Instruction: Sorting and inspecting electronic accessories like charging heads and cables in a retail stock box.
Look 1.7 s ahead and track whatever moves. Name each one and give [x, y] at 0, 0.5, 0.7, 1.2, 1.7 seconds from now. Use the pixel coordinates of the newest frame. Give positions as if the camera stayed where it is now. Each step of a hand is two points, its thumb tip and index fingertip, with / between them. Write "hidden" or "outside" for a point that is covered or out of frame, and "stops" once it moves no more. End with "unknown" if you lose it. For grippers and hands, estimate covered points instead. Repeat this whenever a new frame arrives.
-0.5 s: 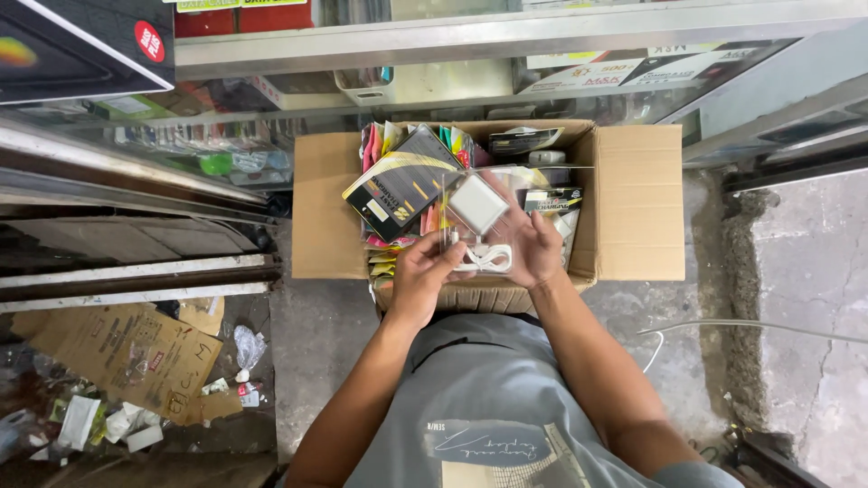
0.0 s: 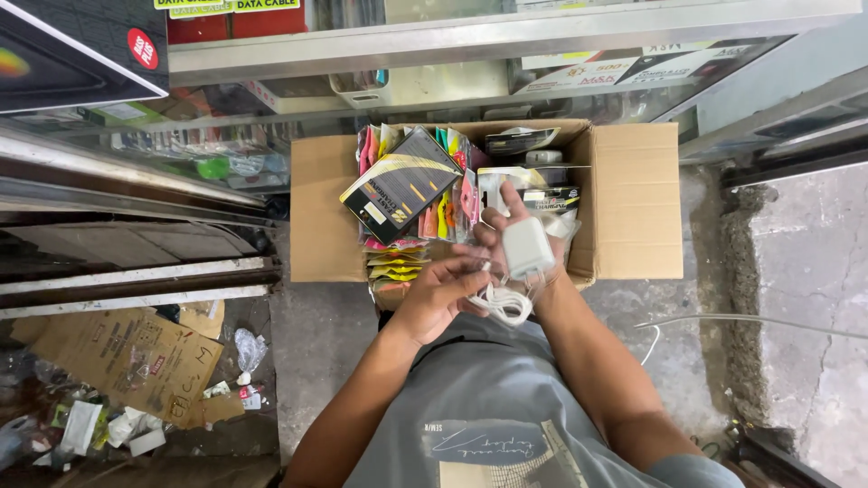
white charger and cable in clear plastic bag: [515, 264] [481, 197] [488, 195] [492, 197] [517, 184]
left hand: [477, 277]/[491, 267] [412, 217]/[416, 210] [374, 203]/[343, 180] [361, 207]/[351, 201] [363, 206]/[355, 189]
right hand: [558, 228]/[503, 187] [516, 188]/[499, 177] [517, 192]/[510, 188] [522, 191]/[517, 189] [548, 184]/[532, 184]

